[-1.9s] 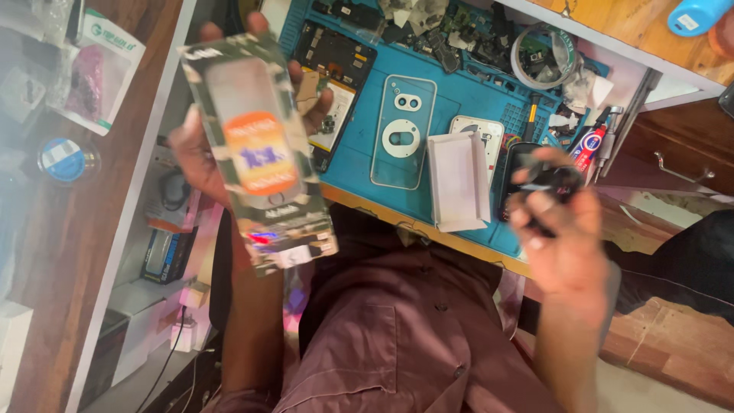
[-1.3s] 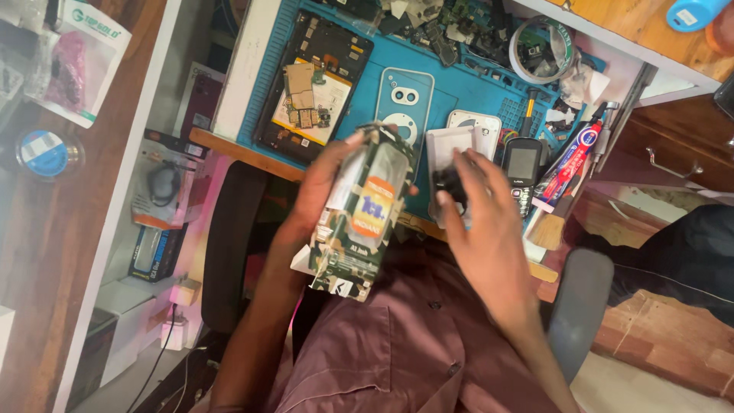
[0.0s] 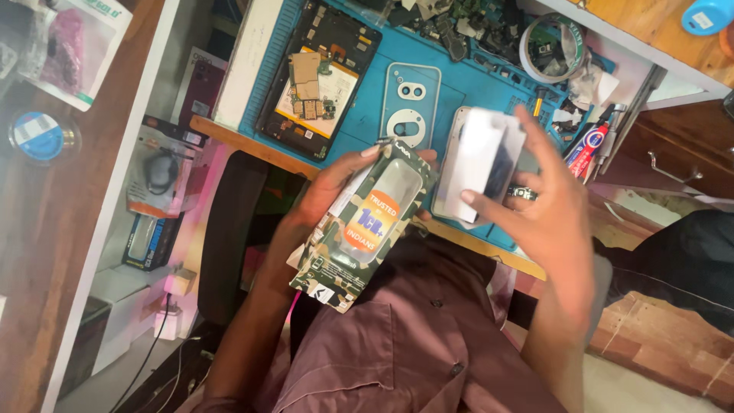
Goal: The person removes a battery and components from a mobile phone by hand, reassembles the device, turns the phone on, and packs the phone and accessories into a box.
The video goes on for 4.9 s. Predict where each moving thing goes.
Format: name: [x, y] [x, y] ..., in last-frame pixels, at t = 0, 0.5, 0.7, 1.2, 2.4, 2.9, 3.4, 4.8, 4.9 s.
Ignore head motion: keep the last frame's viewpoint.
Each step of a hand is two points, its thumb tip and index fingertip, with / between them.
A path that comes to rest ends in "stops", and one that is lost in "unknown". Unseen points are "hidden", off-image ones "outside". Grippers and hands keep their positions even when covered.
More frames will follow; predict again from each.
camouflage phone box: [365, 225] [363, 208] [366, 162] [425, 126] [432, 159] [430, 157] [416, 174] [425, 183] [427, 187]
white cardboard inner tray: [482, 164] [496, 157] [509, 163] [562, 166] [510, 205] [521, 193] [510, 208] [455, 195] [451, 198]
black charger with cable: [500, 172] hidden hidden hidden hidden hidden hidden [471, 201] [469, 197]
left hand: [372, 148]/[428, 158] [338, 121]/[411, 115] [305, 116]/[354, 99] [420, 192]/[338, 84] [420, 164]/[396, 159] [392, 198]/[418, 169] [399, 227]/[456, 130] [435, 233]/[424, 166] [433, 232]/[426, 169]
right hand: [466, 199]/[520, 113] [505, 177]/[526, 108] [536, 178]/[539, 101] [581, 197]/[613, 131] [480, 242]/[579, 157] [499, 217]/[612, 156] [468, 208]/[617, 174] [472, 198]/[480, 149] [464, 193]/[472, 146]

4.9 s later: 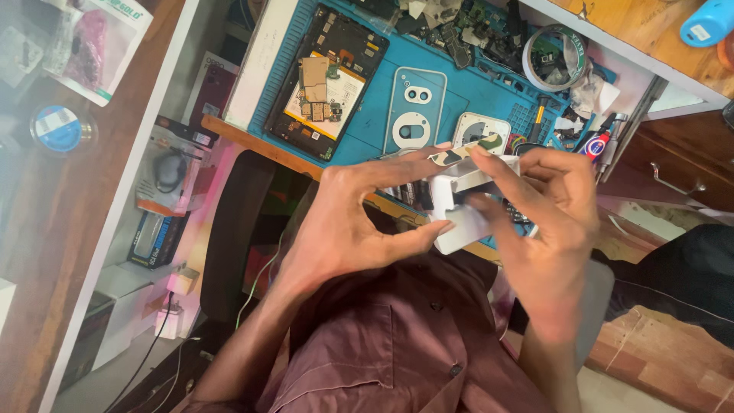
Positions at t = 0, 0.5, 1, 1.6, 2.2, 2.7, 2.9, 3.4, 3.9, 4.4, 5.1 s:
camouflage phone box: [436, 186] [428, 194] [429, 200] [432, 195] [430, 179] [437, 173] [437, 192] [439, 180] [446, 179] [431, 180] [462, 187]
white cardboard inner tray: [468, 187] [448, 202] hidden hidden hidden hidden hidden hidden hidden hidden hidden
left hand: [441, 229]/[435, 169] [429, 243]/[425, 185] [425, 227]/[419, 197] [406, 210]/[409, 200] [400, 194]/[407, 153] [400, 210]/[418, 155] [399, 208]/[413, 173] [411, 188]/[414, 156] [410, 181]/[421, 160] [395, 193]/[416, 155] [421, 234]/[442, 183]
right hand: [471, 194]/[481, 148] [471, 211]/[477, 181] [456, 221]/[489, 193] [447, 198]/[454, 172] [448, 250]/[466, 146] [455, 199]/[495, 154] [463, 210]/[458, 192] [489, 207]/[487, 189] [476, 197]/[476, 185] [432, 226]/[450, 192] [450, 237]/[477, 186]

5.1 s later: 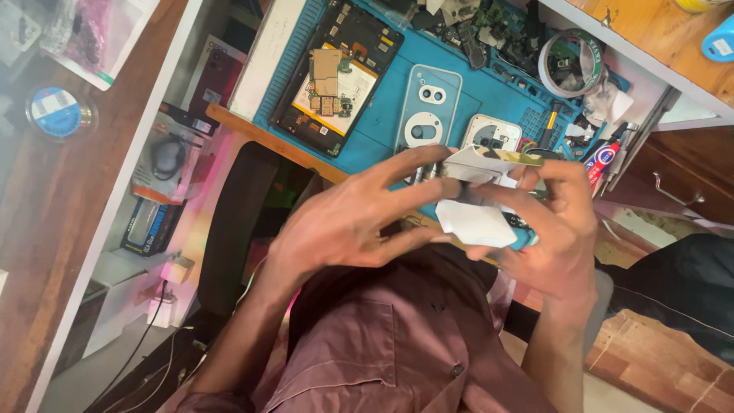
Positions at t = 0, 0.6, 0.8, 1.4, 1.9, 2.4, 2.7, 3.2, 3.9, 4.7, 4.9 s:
camouflage phone box: [476, 189] [465, 171] [463, 169] [445, 170] [445, 172] [453, 165] [456, 180] [452, 170] [445, 167] [463, 141] [478, 206]
left hand: [432, 236]/[457, 185] [440, 178]/[423, 170] [440, 167]/[423, 162] [415, 167]/[406, 162] [421, 166]/[403, 147] [438, 171]/[452, 137] [425, 188]/[451, 153] [441, 169]/[460, 132] [433, 175]/[453, 132] [456, 170]/[467, 142] [486, 178]/[490, 131]
right hand: [460, 239]/[490, 189] [482, 176]/[495, 162] [480, 172]/[485, 159] [470, 191]/[458, 161] [466, 193]/[456, 167] [464, 176]/[495, 139] [462, 178]/[462, 152] [503, 179]/[473, 128] [465, 197]/[477, 151] [484, 165]/[487, 136] [521, 212]/[537, 147]

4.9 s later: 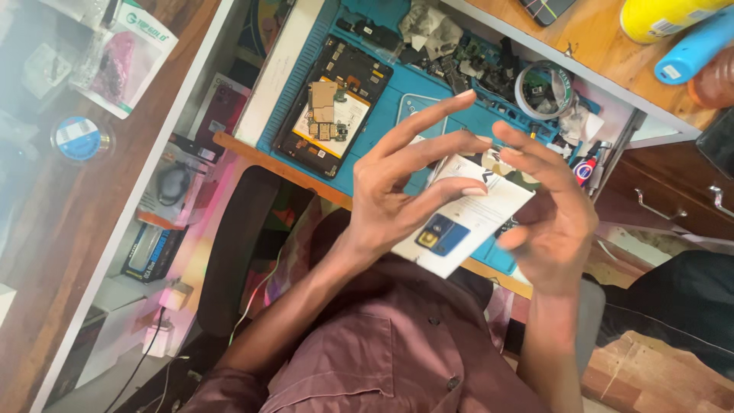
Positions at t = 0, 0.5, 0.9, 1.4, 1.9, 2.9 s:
camouflage phone box: [461, 216] [443, 274] [450, 246] [485, 223] [558, 222] [610, 135]
left hand: [467, 191]/[468, 150] [452, 235]/[454, 213] [469, 202]/[462, 170] [506, 212]/[509, 174] [528, 319]/[548, 312] [520, 220]/[535, 141]
right hand: [497, 219]/[508, 163] [460, 252]/[477, 223] [495, 224]/[505, 175] [504, 218]/[525, 167] [623, 297]/[583, 214] [597, 264]/[672, 109]

